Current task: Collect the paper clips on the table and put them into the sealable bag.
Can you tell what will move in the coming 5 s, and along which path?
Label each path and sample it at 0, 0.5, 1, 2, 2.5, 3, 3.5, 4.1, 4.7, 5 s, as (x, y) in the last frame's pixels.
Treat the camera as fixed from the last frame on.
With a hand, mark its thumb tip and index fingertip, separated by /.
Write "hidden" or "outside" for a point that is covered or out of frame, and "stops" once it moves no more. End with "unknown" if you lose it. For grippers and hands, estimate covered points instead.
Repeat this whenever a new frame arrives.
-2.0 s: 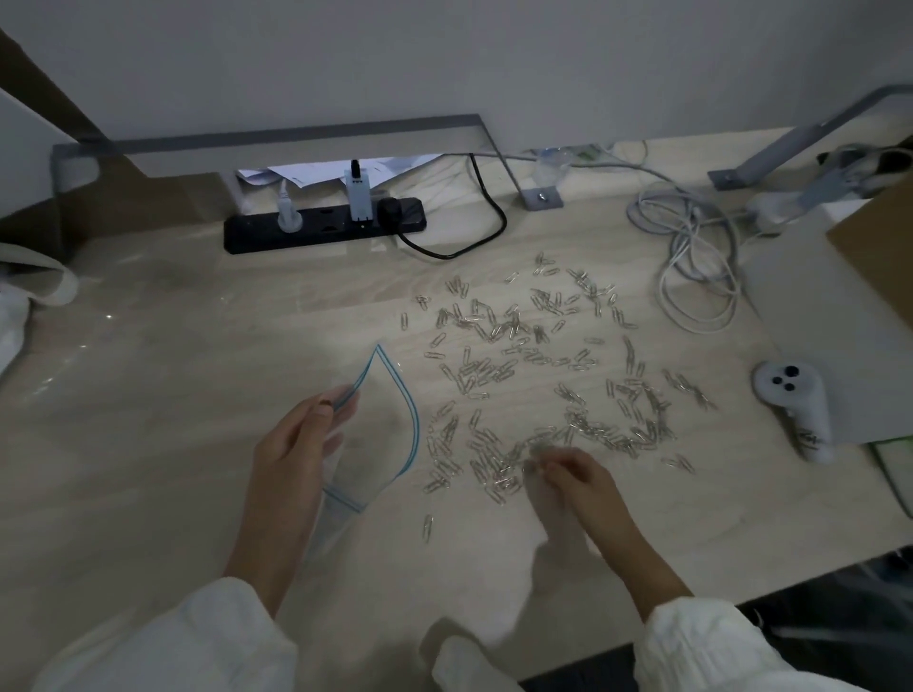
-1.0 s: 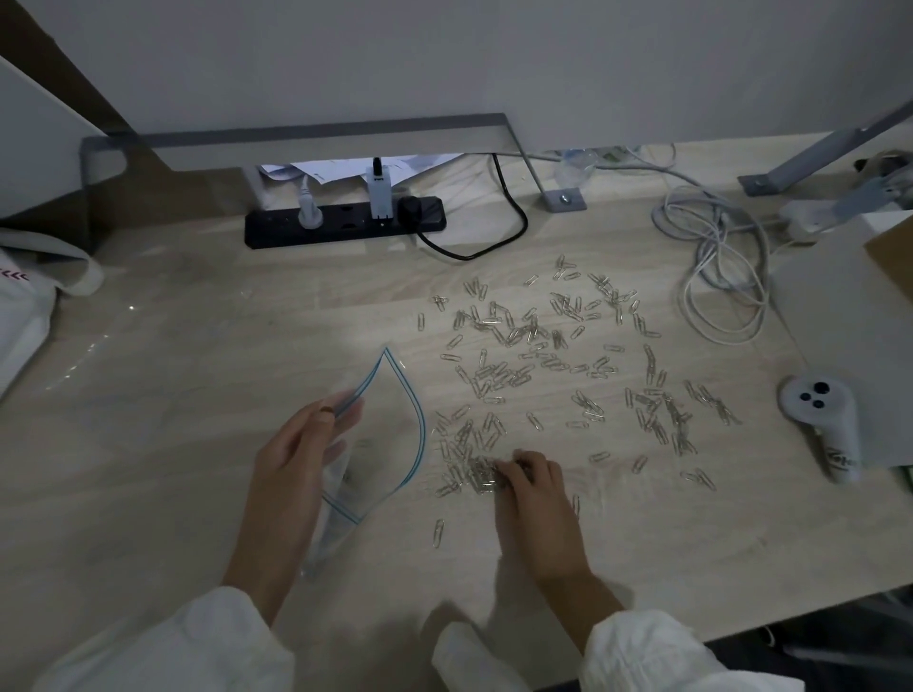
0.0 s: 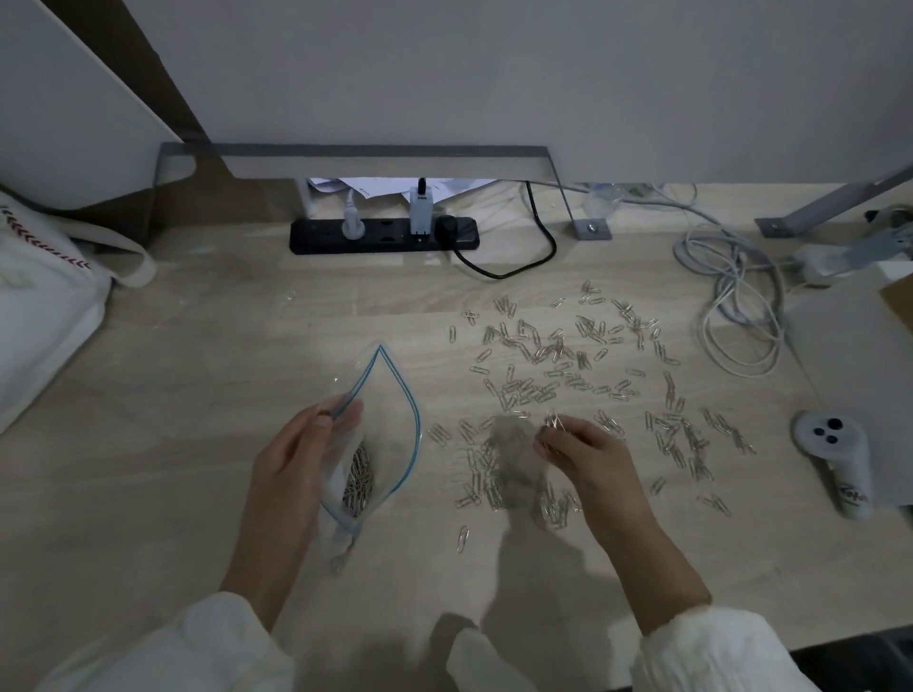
clear zip bag with blue seal: (369, 445) (345, 449) (314, 418) (407, 407) (400, 410) (418, 410) (428, 401) (411, 412) (413, 427) (411, 427)
bunch of silver paper clips: hidden hidden hidden (508, 475) (507, 460) (535, 409) hidden hidden hidden hidden
bunch of silver paper clips: hidden hidden hidden hidden hidden hidden hidden (508, 430) (496, 449) (495, 449)
left hand: (327, 414)/(355, 396) (298, 415)/(326, 393) (254, 389)/(289, 366) (385, 374)/(412, 361) (374, 382)/(401, 368) (406, 385)/(432, 369) (409, 373)/(433, 357) (385, 387)/(408, 369) (385, 402)/(410, 382) (382, 401)/(405, 383)
right hand: (540, 435)/(537, 427) (366, 428)/(334, 409) (394, 476)/(399, 468) (494, 483)/(513, 469) (509, 468)/(509, 458) (521, 414)/(521, 428) (533, 365)/(521, 356) (489, 448)/(503, 389) (498, 501)/(490, 467) (498, 474)/(494, 451)

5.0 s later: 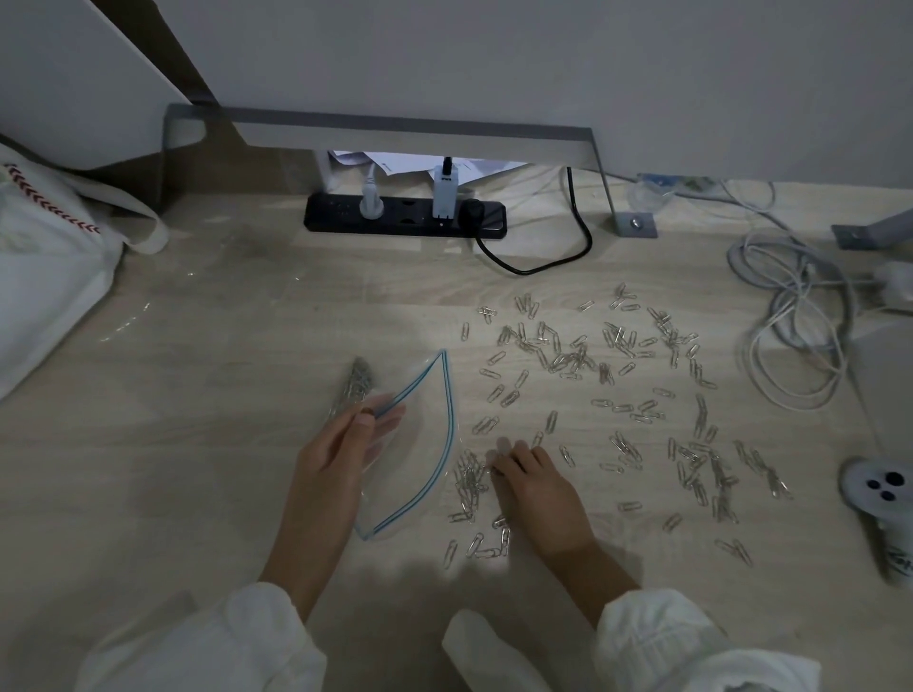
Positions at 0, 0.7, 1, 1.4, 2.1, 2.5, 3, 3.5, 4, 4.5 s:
clear zip bag with blue seal: (397, 442) (400, 433) (388, 437) (395, 434) (405, 440) (421, 446) (415, 446) (407, 443) (392, 442) (387, 441)
bunch of silver paper clips: (496, 461) (478, 422) (401, 419) hidden hidden hidden hidden hidden hidden hidden
bunch of silver paper clips: hidden hidden hidden hidden hidden hidden (567, 478) (546, 468) (511, 456) (505, 455)
left hand: (367, 411)/(396, 392) (376, 404)/(402, 384) (366, 405)/(389, 382) (365, 408)/(393, 389) (379, 412)/(408, 393) (402, 417)/(432, 402) (393, 419)/(421, 400) (381, 416)/(410, 397) (359, 417)/(385, 400) (354, 416)/(385, 401)
right hand: (496, 488)/(494, 464) (472, 410)/(461, 393) (417, 428)/(398, 401) (528, 434)/(507, 426) (559, 474)/(543, 461) (685, 499)/(700, 500) (563, 499)/(584, 467) (540, 482)/(552, 441) (508, 471)/(506, 451) (505, 458)/(508, 435)

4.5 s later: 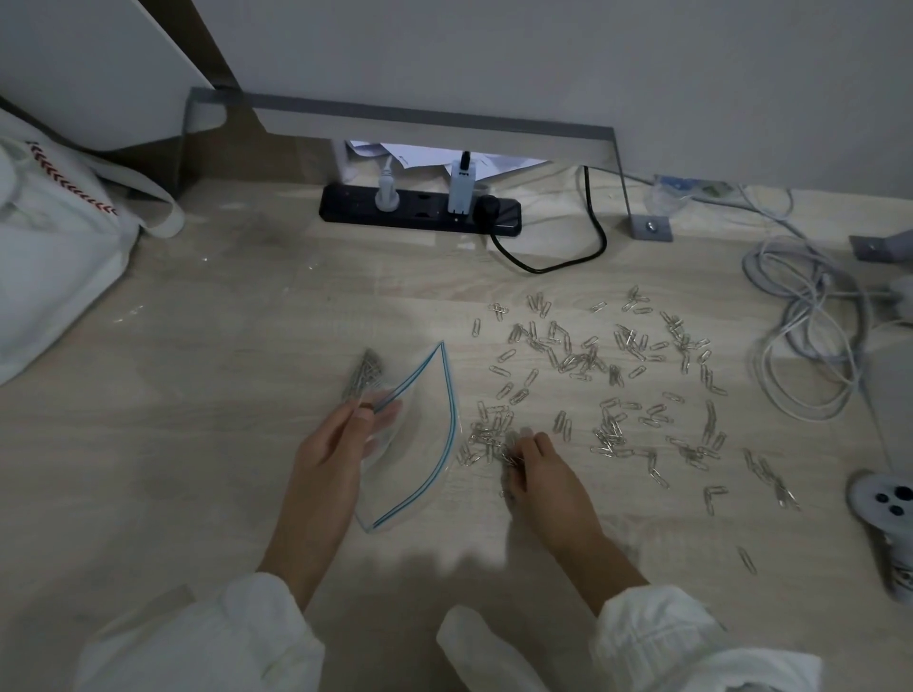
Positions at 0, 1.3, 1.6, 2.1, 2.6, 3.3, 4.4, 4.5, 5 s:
clear zip bag with blue seal: (399, 432) (435, 413) (430, 416) (410, 422) (393, 426) (408, 427) (432, 426) (438, 428) (468, 436)
bunch of silver paper clips: hidden hidden hidden hidden (510, 441) (565, 456) hidden hidden hidden
left hand: (367, 406)/(398, 393) (410, 380)/(437, 363) (405, 384)/(431, 371) (379, 394)/(408, 381) (354, 402)/(386, 387) (382, 400)/(412, 387) (417, 400)/(446, 386) (429, 404)/(456, 390) (475, 412)/(494, 400)
right hand: (513, 455)/(516, 433) (505, 403)/(491, 388) (595, 441)/(622, 412) (452, 480)/(465, 422) (512, 469)/(504, 443) (566, 459)/(564, 441) (515, 422)/(494, 402) (593, 446)/(576, 428) (641, 493)/(676, 468)

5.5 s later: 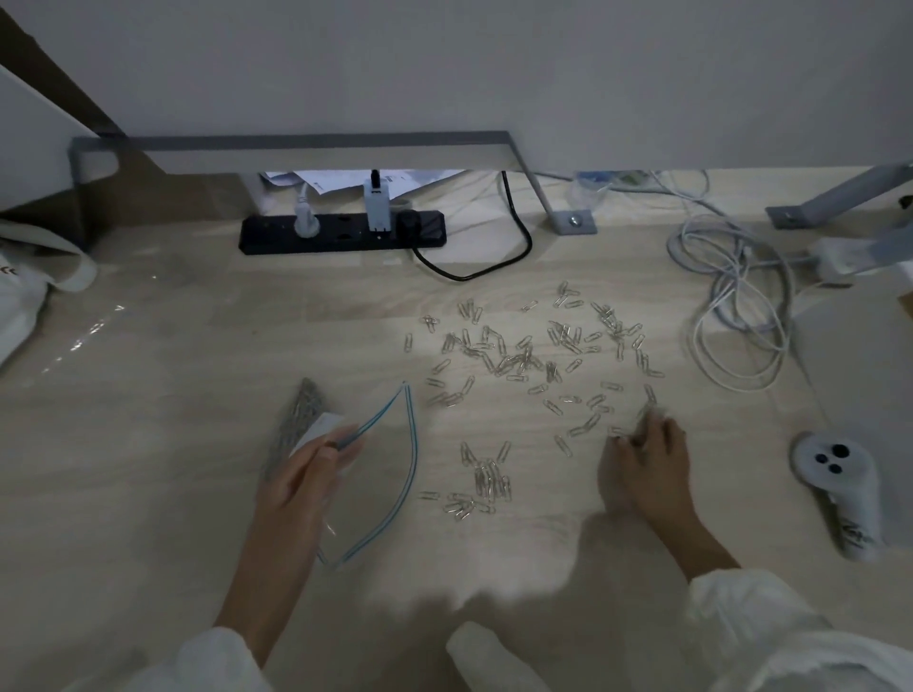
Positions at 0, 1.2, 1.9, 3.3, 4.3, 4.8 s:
clear zip bag with blue seal: (357, 468) (309, 471) (329, 449) (312, 430) (310, 443) (317, 447)
bunch of silver paper clips: hidden (474, 458) (422, 427) hidden hidden hidden
bunch of silver paper clips: hidden hidden hidden hidden (483, 439) (501, 437)
left hand: (333, 448)/(363, 428) (275, 459)/(306, 437) (305, 423)/(335, 404) (266, 402)/(303, 390) (278, 417)/(308, 406) (286, 421)/(322, 409)
right hand: (616, 439)/(647, 414) (474, 470)/(479, 474) (419, 428)/(407, 420) (446, 501)/(458, 437) (479, 498)/(477, 452) (495, 437)/(490, 439)

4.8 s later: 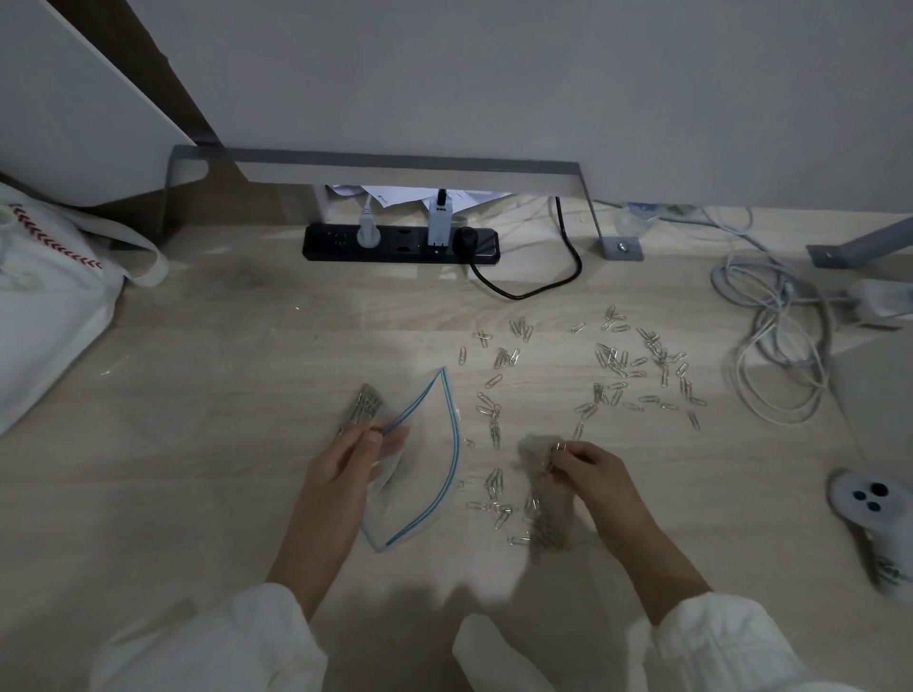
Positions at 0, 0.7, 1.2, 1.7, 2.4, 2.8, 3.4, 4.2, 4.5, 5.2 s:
clear zip bag with blue seal: (402, 457) (384, 429) (371, 415) (386, 430) (394, 468) (396, 475) (391, 476) (402, 462) (396, 462) (393, 471)
bunch of silver paper clips: hidden hidden hidden hidden (509, 481) (532, 472) hidden hidden hidden hidden
bunch of silver paper clips: hidden hidden hidden hidden hidden hidden hidden (545, 525) (532, 526) (526, 530)
left hand: (374, 430)/(407, 421) (346, 402)/(374, 389) (330, 385)/(358, 374) (348, 401)/(378, 388) (362, 446)/(392, 435) (365, 454)/(395, 442) (367, 450)/(395, 436) (369, 436)/(399, 424) (362, 436)/(391, 424) (357, 445)/(389, 435)
right hand: (550, 454)/(545, 456) (509, 357)/(495, 346) (457, 369)/(470, 338) (484, 517)/(490, 456) (510, 501)/(505, 485) (528, 474)/(523, 476) (427, 473)/(409, 452) (523, 554)/(552, 507) (533, 540)/(530, 529) (516, 554)/(526, 525)

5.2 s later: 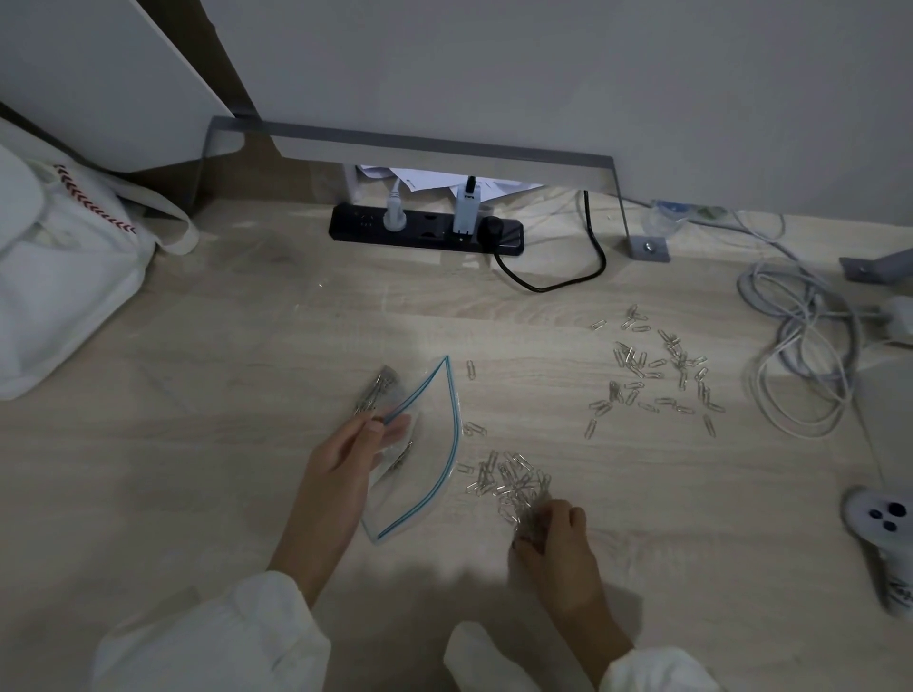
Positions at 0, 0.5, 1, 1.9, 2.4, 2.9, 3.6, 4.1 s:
clear zip bag with blue seal: (409, 447) (412, 448) (408, 447) (405, 443) (409, 444) (403, 445) (405, 442) (388, 435)
bunch of silver paper clips: (532, 519) (524, 512) (536, 493) hidden hidden hidden hidden hidden
bunch of silver paper clips: hidden hidden hidden (512, 496) (508, 492) (516, 500) (449, 425) hidden
left hand: (375, 419)/(408, 411) (382, 420)/(414, 414) (378, 419)/(411, 412) (372, 414)/(404, 403) (377, 415)/(408, 409) (370, 418)/(401, 408) (382, 412)/(409, 405) (348, 406)/(379, 394)
right hand: (521, 542)/(533, 514) (518, 513)/(524, 518) (532, 503)/(537, 505) (544, 487)/(573, 460) (499, 511)/(508, 486) (508, 514)/(504, 515) (436, 425)/(432, 418) (485, 389)/(489, 364)

